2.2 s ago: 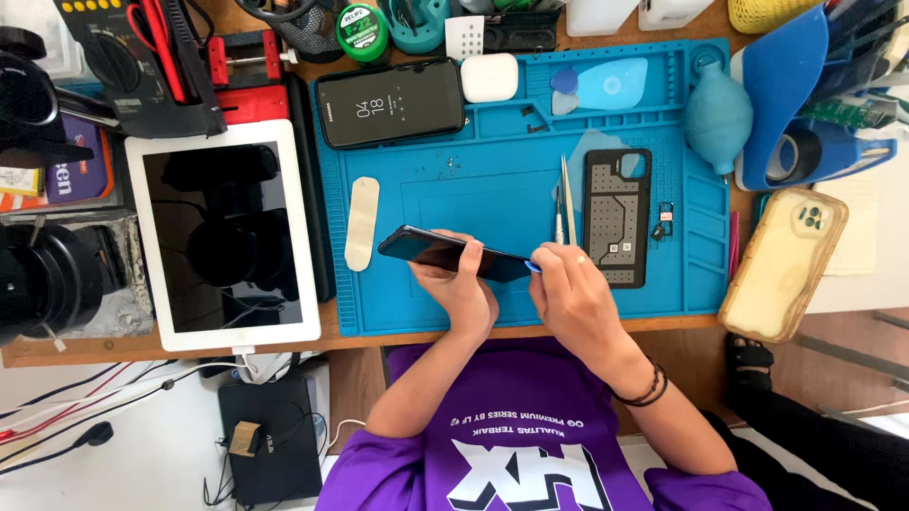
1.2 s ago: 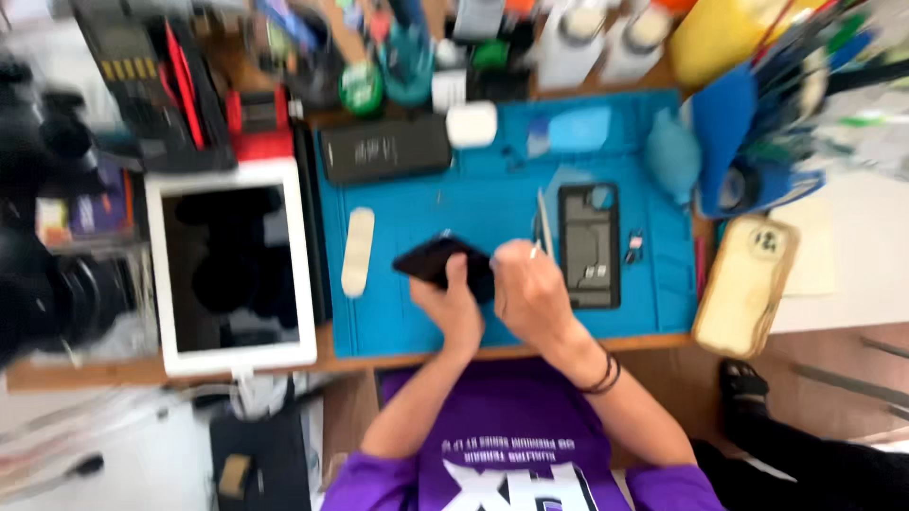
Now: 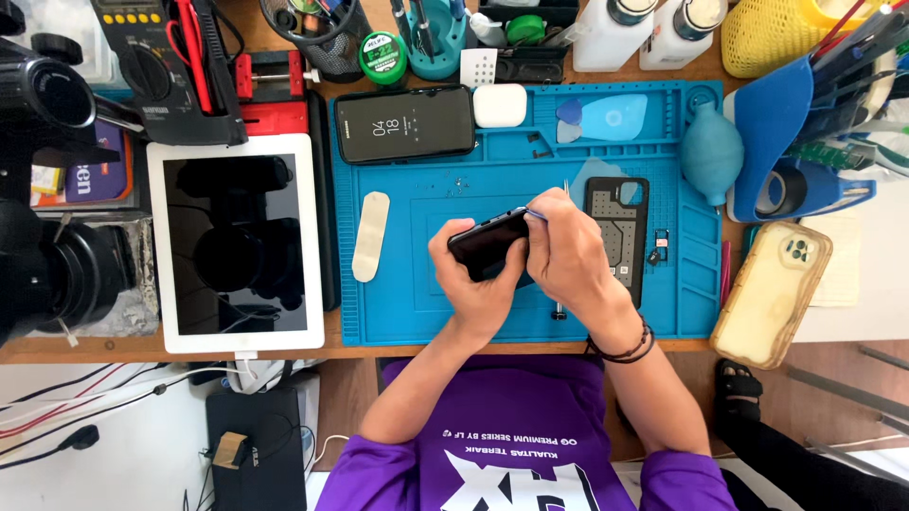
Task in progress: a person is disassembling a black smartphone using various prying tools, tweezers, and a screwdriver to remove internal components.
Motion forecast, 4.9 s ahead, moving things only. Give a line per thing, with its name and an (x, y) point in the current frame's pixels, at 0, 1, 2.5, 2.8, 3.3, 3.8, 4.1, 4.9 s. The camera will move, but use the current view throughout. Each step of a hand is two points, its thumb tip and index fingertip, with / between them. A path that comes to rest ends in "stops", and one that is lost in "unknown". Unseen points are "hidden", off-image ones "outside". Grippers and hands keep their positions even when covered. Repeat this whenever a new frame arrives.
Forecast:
black smartphone body: (490, 244) (543, 270) (519, 269) (516, 271) (516, 271) (504, 266) (497, 259) (486, 251)
dark blue prying pick: (537, 214) (571, 233) (581, 239) (575, 236) (576, 217) (554, 234) (542, 243) (536, 257)
left hand: (521, 237)/(471, 221) (559, 286)/(546, 223) (534, 260)/(510, 190) (537, 261)/(498, 189) (538, 265)/(501, 188) (516, 245)/(470, 184) (503, 235)/(461, 180) (494, 241)/(461, 194)
right hand: (529, 212)/(527, 213) (558, 234)/(554, 249) (568, 237)/(563, 249) (559, 238)/(555, 250) (569, 218)/(563, 231) (545, 231)/(541, 247) (534, 239)/(527, 257) (529, 255)/(525, 278)

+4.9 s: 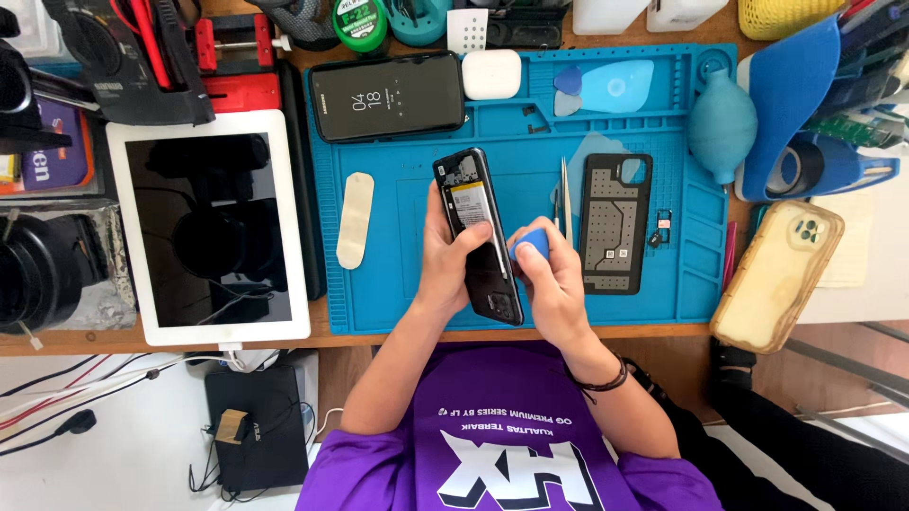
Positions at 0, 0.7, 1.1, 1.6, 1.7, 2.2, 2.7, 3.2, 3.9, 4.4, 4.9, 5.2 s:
black smartphone body: (479, 236) (472, 226) (461, 217) (455, 216) (455, 218) (466, 221) (475, 228) (432, 218) (433, 222) (450, 222) (451, 238) (462, 253)
black phone midframe: hidden hidden hidden hidden hidden hidden hidden (440, 217) (440, 220) (456, 217) (467, 195) (475, 201)
dark blue prying pick: (531, 244) (528, 241) (530, 255) (532, 274) (534, 281) (521, 298) (522, 277) (523, 259) (525, 235) hidden hidden hidden
left hand: (488, 224)/(453, 173) (481, 210)/(453, 177) (467, 197)/(436, 169) (460, 198)/(423, 174) (457, 196)/(425, 174) (461, 192)/(432, 190) (459, 192)/(423, 207) (417, 211)/(405, 213) (412, 204)/(394, 225) (374, 237)/(411, 197) (436, 275)/(430, 241) (423, 302)/(463, 277)
right hand: (524, 243)/(520, 267) (518, 240)/(514, 263) (518, 258)/(516, 271) (521, 276)/(517, 288) (519, 282)/(511, 295) (509, 293)/(499, 295) (495, 285)/(504, 289) (513, 253)/(515, 237) (494, 267)/(493, 181) (505, 260)/(515, 179) (522, 248)/(536, 166) (535, 252)/(544, 167)

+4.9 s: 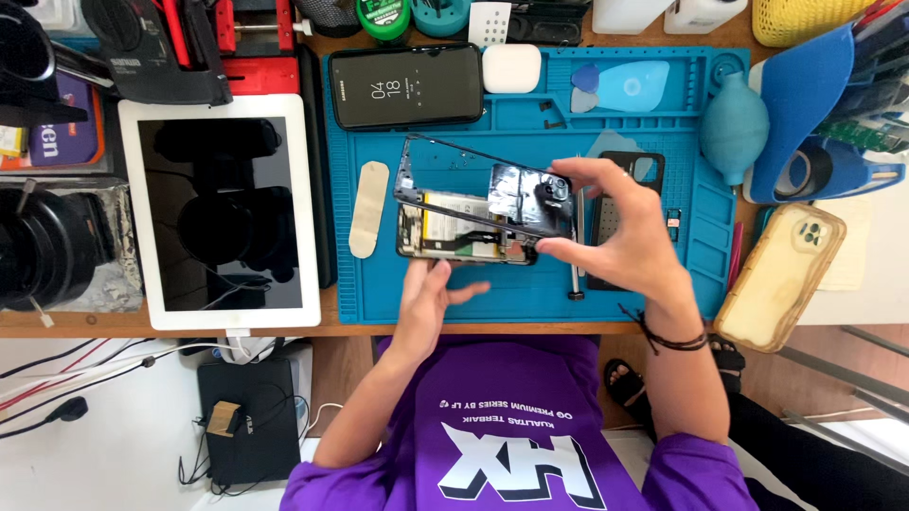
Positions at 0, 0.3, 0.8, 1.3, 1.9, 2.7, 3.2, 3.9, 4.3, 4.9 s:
black smartphone body: (463, 234) (479, 248) (479, 248) (479, 248) (479, 248) (479, 248) (479, 248) (479, 248) (483, 245) (490, 261)
black phone midframe: (486, 190) (494, 196) (489, 209) (502, 213) (515, 239) (513, 228) (511, 226) (506, 217) (594, 192) (607, 172)
left hand: (446, 270)/(440, 237) (437, 295)/(475, 273) (408, 253)/(417, 212) (412, 240)/(427, 242) (413, 245)/(431, 252) (426, 244)/(408, 247) (417, 244)/(399, 243) (418, 242)/(402, 229) (478, 286)/(451, 214) (478, 271)/(469, 251)
right hand: (538, 244)/(556, 164) (551, 249)/(564, 164) (546, 250)/(549, 178) (563, 206)/(555, 204) (590, 248)/(625, 263) (581, 223)/(580, 230) (577, 227)/(580, 232) (582, 238)/(587, 233) (673, 209)/(694, 186) (574, 249)/(554, 224)

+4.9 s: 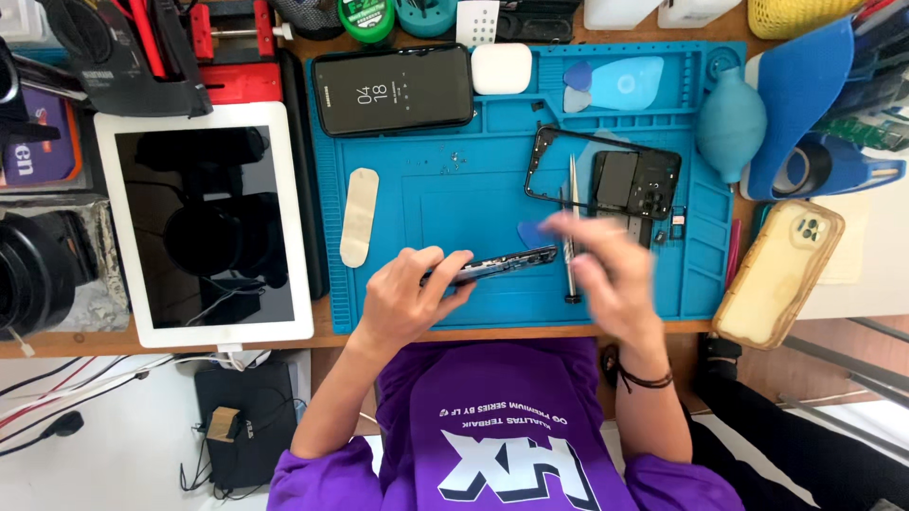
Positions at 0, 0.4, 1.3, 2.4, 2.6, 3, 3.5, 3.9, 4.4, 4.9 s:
black smartphone body: (486, 265) (495, 271) (503, 294) (504, 300) (505, 301) (506, 303) (513, 284) (521, 287) (497, 261) (516, 265)
left hand: (473, 275)/(463, 255) (485, 309)/(464, 270) (459, 305)/(446, 303) (466, 316)/(452, 314) (468, 318)/(454, 314) (470, 322)/(454, 318) (479, 309)/(498, 262) (490, 317)/(513, 271) (479, 307)/(459, 253) (556, 351)/(509, 290)
right hand: (571, 251)/(550, 226) (594, 249)/(542, 255) (613, 275)/(560, 285) (616, 272)/(565, 285) (617, 271)/(566, 283) (618, 270)/(567, 281) (578, 257)/(547, 189) (564, 241)/(543, 185) (578, 237)/(550, 171) (525, 312)/(508, 192)

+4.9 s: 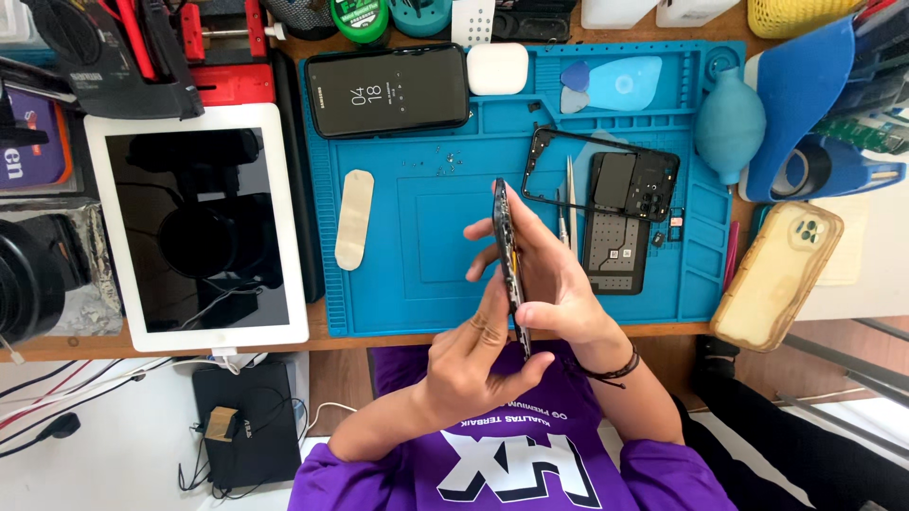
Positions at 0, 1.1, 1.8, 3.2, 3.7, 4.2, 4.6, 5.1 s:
black smartphone body: (510, 265) (515, 269) (514, 269) (486, 254) (466, 253) (467, 256) (472, 264) (473, 268)
silver tweezers: (572, 207) (572, 207) (572, 207) (572, 207) (572, 207) (571, 263) (583, 228) (579, 240)
left hand: (551, 351)/(504, 290) (551, 357)/(507, 296) (550, 355)/(506, 297) (522, 307)/(433, 229) (457, 254)/(485, 235) (417, 246)/(495, 237) (436, 253)/(501, 240) (440, 255)/(502, 243)
right hand: (519, 313)/(503, 190) (522, 323)/(507, 189) (521, 324)/(506, 189) (518, 285)/(532, 199) (589, 235)/(576, 233) (570, 255)/(575, 254) (577, 233)/(581, 221) (571, 244)/(580, 238)

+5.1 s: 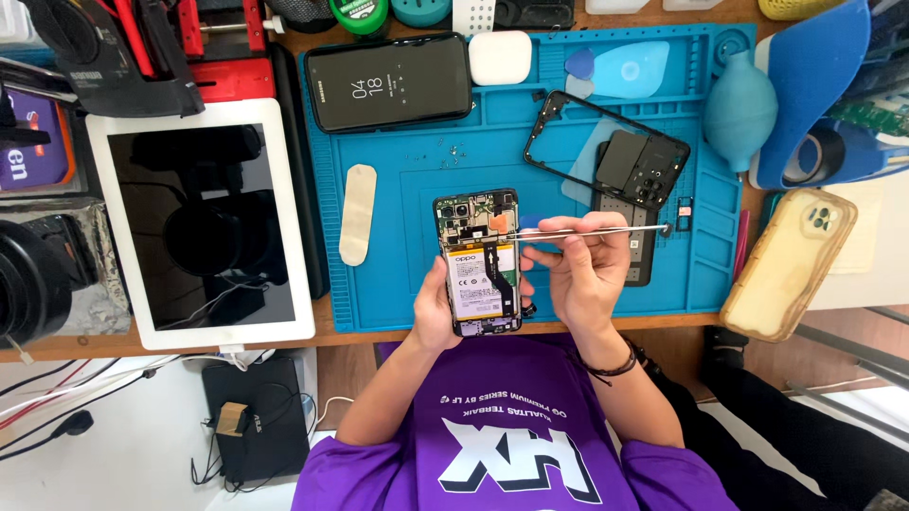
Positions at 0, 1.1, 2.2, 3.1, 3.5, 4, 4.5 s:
silver tweezers: (585, 233) (590, 232) (591, 227) (584, 228) (590, 231) (595, 260) (581, 289)
right hand: (578, 236)/(586, 231) (583, 230)/(590, 229) (584, 225)/(590, 225) (569, 226)/(579, 226) (575, 230)/(585, 231) (567, 257)/(582, 256) (547, 277)/(563, 279)

